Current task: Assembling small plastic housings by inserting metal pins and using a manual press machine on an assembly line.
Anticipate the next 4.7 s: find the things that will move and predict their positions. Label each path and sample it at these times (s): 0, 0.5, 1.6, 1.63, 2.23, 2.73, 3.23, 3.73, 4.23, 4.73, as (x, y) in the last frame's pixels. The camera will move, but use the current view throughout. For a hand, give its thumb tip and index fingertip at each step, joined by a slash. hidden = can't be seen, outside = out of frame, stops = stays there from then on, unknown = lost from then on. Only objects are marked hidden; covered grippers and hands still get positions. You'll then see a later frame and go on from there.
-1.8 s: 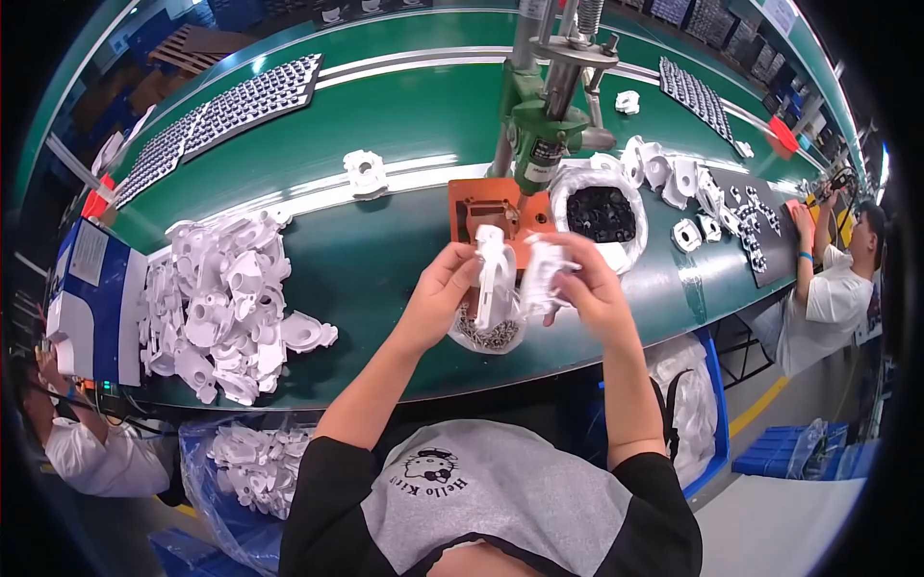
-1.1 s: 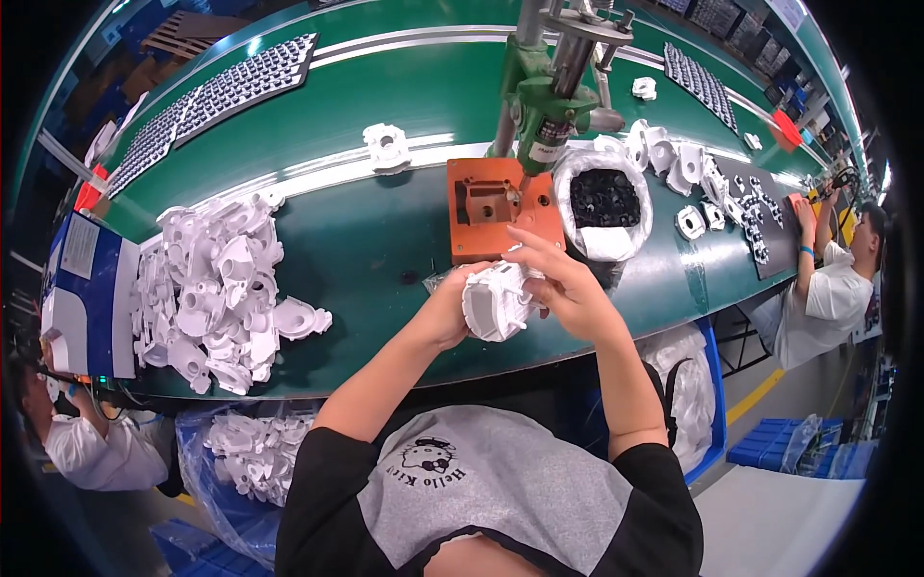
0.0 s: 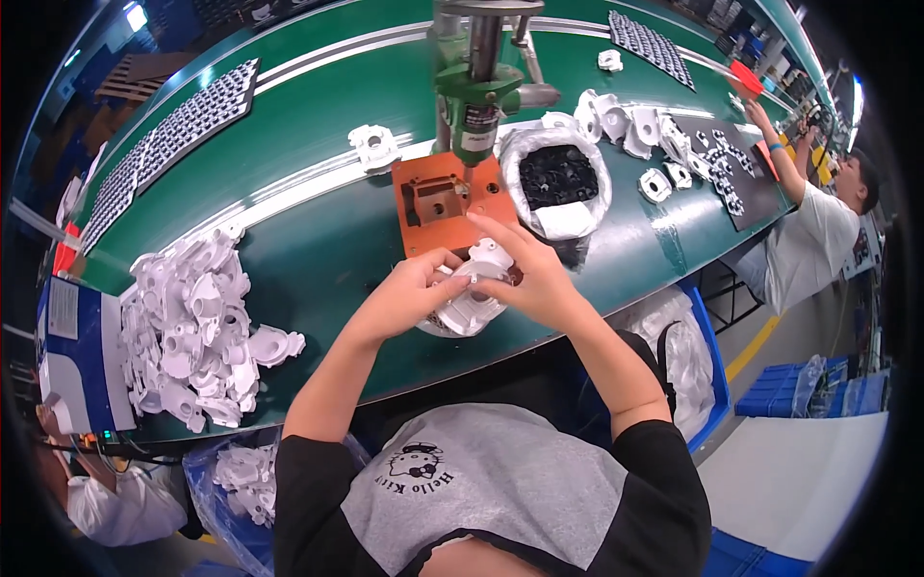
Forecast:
white plastic housing: (476, 274) (460, 194) (438, 194) (437, 194) (432, 194) (434, 198) (437, 198) (433, 195) stops
white plastic cover: (489, 261) (464, 200) (453, 203) (452, 204) (446, 206) (455, 209) (458, 210) (455, 208) stops
small metal pin: hidden hidden hidden hidden hidden hidden hidden (465, 271) (479, 182) (478, 181)
left hand: (464, 276)/(457, 269) (439, 218)/(431, 202) (446, 215)/(448, 205) stops
right hand: (481, 287)/(473, 218) (537, 186)/(541, 181) (476, 185)/(479, 176) (475, 187)/(479, 178) (475, 200)/(482, 195) (472, 250)/(470, 243) (455, 295)/(456, 291) (470, 272)/(471, 267) (493, 182)/(486, 179) (481, 179)/(480, 166)

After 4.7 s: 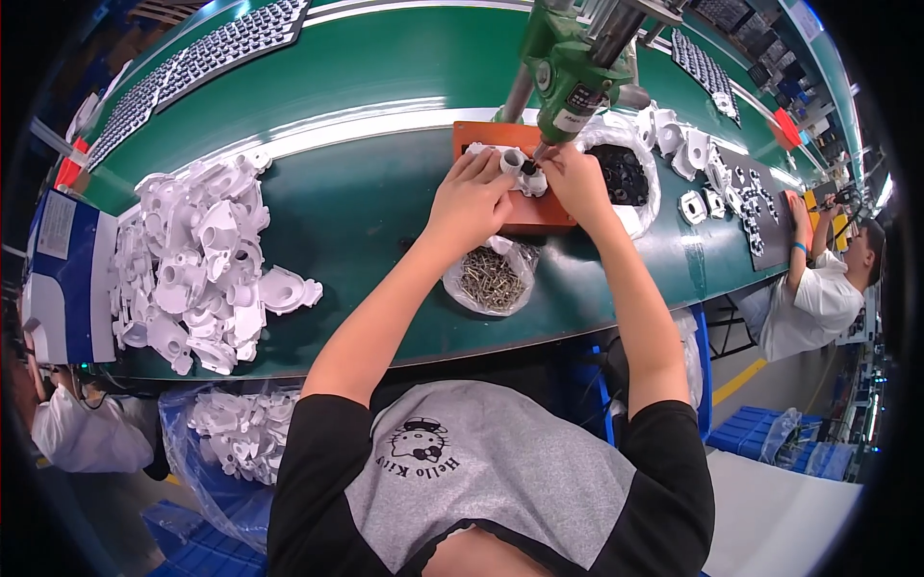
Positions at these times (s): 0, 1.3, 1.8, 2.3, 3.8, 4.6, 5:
white plastic housing: (513, 163) (505, 163) (508, 158) (529, 162) (559, 33) stops
white plastic cover: (531, 182) (523, 180) (526, 175) (543, 179) (558, 38) stops
white plastic housing: (290, 291) (290, 291) (290, 291) (290, 291) (437, 273) (502, 309) (505, 323)
white plastic cover: (693, 206) (693, 206) (693, 206) (693, 206) (635, 217) (501, 296) (511, 317)
press lever with red knob: hidden hidden (684, 147) (656, 53) (639, 54) stops
left hand: (502, 193)/(506, 177) (500, 197)/(503, 179) (489, 195)/(497, 180) (497, 176)/(505, 147) (431, 218)/(461, 231) (514, 278)/(533, 275) (521, 312)/(535, 292)
right hand: (542, 160)/(543, 146) (666, 100)/(651, 88) (724, 254)/(718, 227) outside (630, 222)/(642, 199) (508, 346)/(489, 302) (508, 356)/(492, 301)

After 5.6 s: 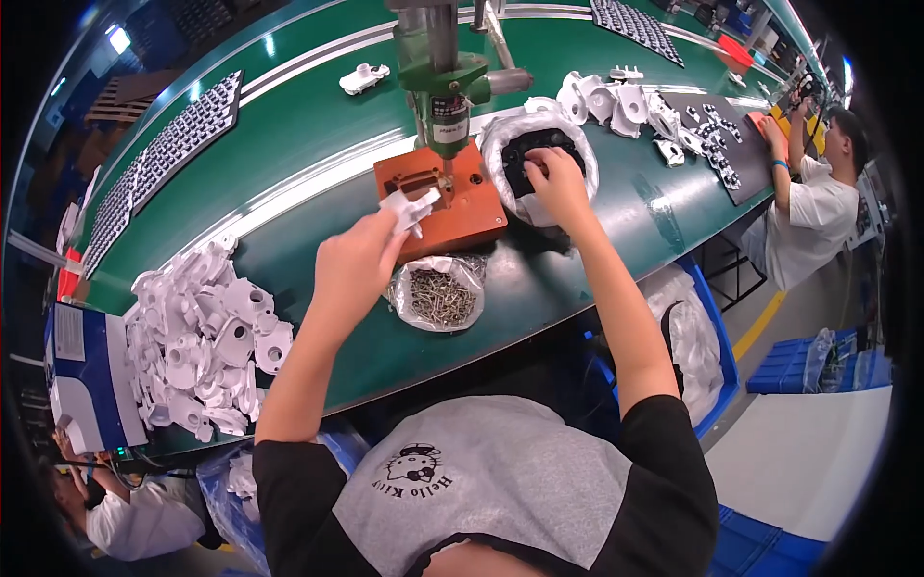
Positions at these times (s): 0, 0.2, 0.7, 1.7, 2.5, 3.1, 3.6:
white plastic housing: (409, 211) (419, 184) (430, 183) (422, 182) (402, 192) (398, 197) (396, 198)
white plastic cover: (416, 213) (438, 191) (450, 191) (444, 192) (429, 201) stops
small black plastic part: hidden hidden hidden (457, 174) (441, 184) (433, 186) (433, 186)
left hand: (402, 234)/(389, 228) (419, 204)/(419, 196) (424, 214)/(421, 203) stops
right hand: (524, 165)/(527, 156) (509, 152)/(514, 149) (518, 153)/(515, 148) (463, 177)/(466, 171) (465, 190)/(457, 176) (453, 283)/(455, 279) (449, 285)/(450, 280)

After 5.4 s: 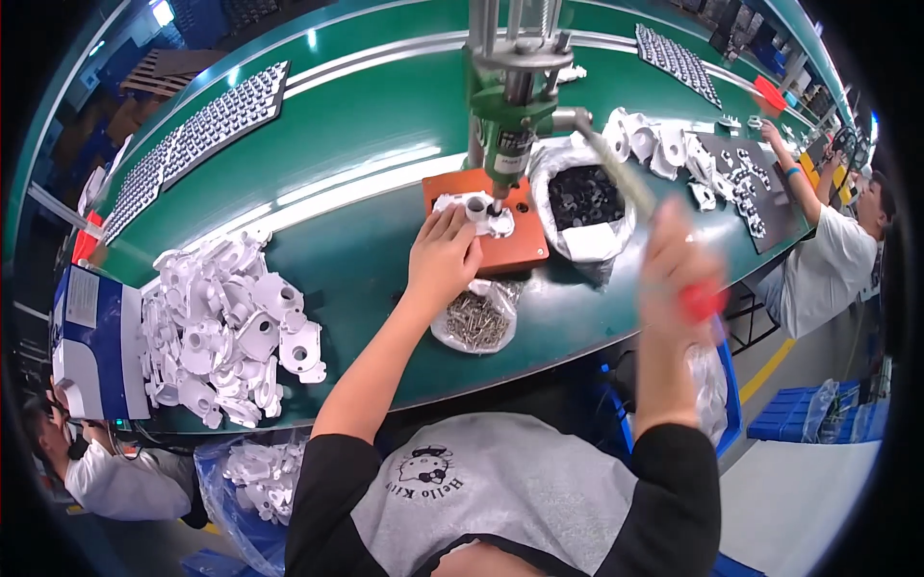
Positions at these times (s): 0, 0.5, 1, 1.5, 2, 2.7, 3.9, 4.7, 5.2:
white plastic housing: (475, 211) (520, 214) (440, 125) (442, 100) (442, 100) (442, 100) (442, 100) (442, 100) hidden
white plastic cover: (497, 224) (539, 229) (444, 132) (444, 105) (444, 105) (444, 105) (444, 105) (444, 105) hidden
white plastic housing: (302, 352) (302, 352) (302, 352) (302, 352) (353, 284) (442, 311) (435, 344) (524, 342) (506, 216)
white plastic cover: hidden hidden (624, 135) (600, 151) (661, 214) (642, 247) (489, 295) (530, 341) (505, 212)
press lever with red knob: (624, 180) (597, 69) (574, 58) stops
left hand: (478, 238)/(474, 227) (484, 221)/(472, 192) (401, 150)/(381, 142) (342, 356)/(322, 312) (334, 309)/(332, 298) (384, 287)/(369, 274) (460, 322)/(454, 293) (497, 351)/(507, 334) (485, 227)/(483, 219)
right hand: (662, 234)/(675, 220) outside (624, 149)/(619, 140) (605, 164)/(605, 164) (666, 214)/(674, 209) (624, 257)/(658, 234) (492, 332)/(498, 262) (536, 286)/(494, 293) (560, 194)/(561, 192)

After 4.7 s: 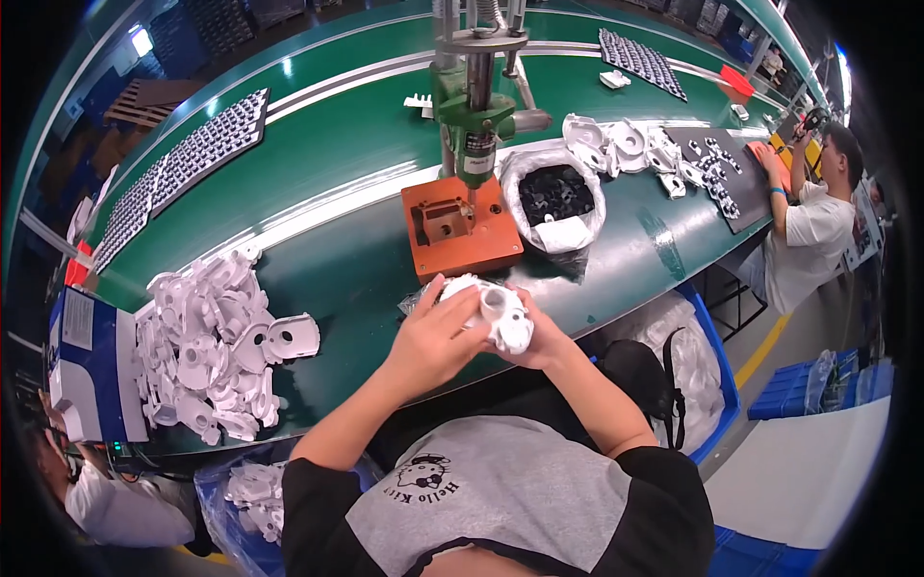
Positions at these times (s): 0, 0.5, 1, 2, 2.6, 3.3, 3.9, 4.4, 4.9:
white plastic housing: (491, 307) (459, 205) (448, 213) (441, 215) (440, 215) (436, 214) (435, 211) stops
white plastic cover: (507, 329) (473, 213) (467, 224) (465, 226) (463, 225) (461, 226) (459, 223) stops
press lever with red knob: (523, 79) (523, 79) (523, 79) hidden hidden hidden hidden hidden (601, 129)
left hand: (477, 341)/(483, 322) (455, 230)/(452, 223) (462, 249)/(453, 230) (458, 242)/(452, 228) stops
right hand: (508, 279)/(468, 289) (524, 194)/(525, 192) (476, 209)/(477, 203) (474, 283)/(470, 278) (461, 306)/(465, 303) (480, 208)/(486, 204) (479, 206)/(484, 206) (503, 138)/(495, 123) (684, 130)/(673, 127)

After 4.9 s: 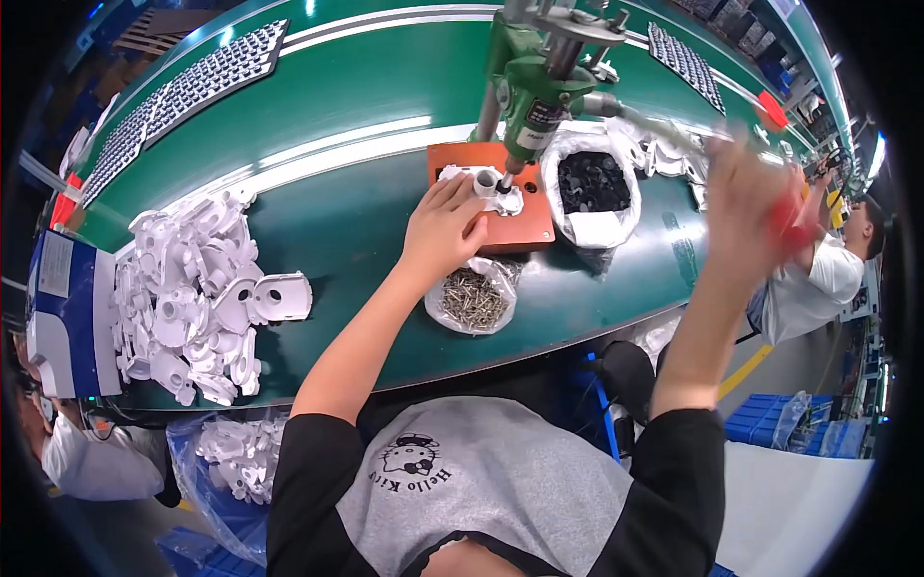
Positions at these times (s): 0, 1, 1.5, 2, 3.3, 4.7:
white plastic housing: (485, 185) (434, 114) (447, 75) (447, 75) (447, 75) hidden
white plastic cover: (505, 201) (434, 121) (447, 79) (447, 79) (447, 79) hidden
white plastic housing: (282, 297) (282, 297) (273, 312) (320, 316) (515, 288) (599, 225)
white plastic cover: hidden (661, 161) (649, 159) (667, 266) (505, 282) (511, 212)
press lever with red knob: (676, 137) (605, 36) stops
left hand: (479, 217)/(479, 201) (392, 127)/(377, 112) (293, 302)/(279, 281) (279, 296)/(280, 281) (487, 267)/(487, 277) (472, 233)/(473, 224)
right hand: (761, 168)/(754, 164) (637, 165)/(644, 148) (628, 169)/(640, 159) (680, 261)/(685, 259) (495, 305)/(495, 274) (589, 206)/(591, 191)

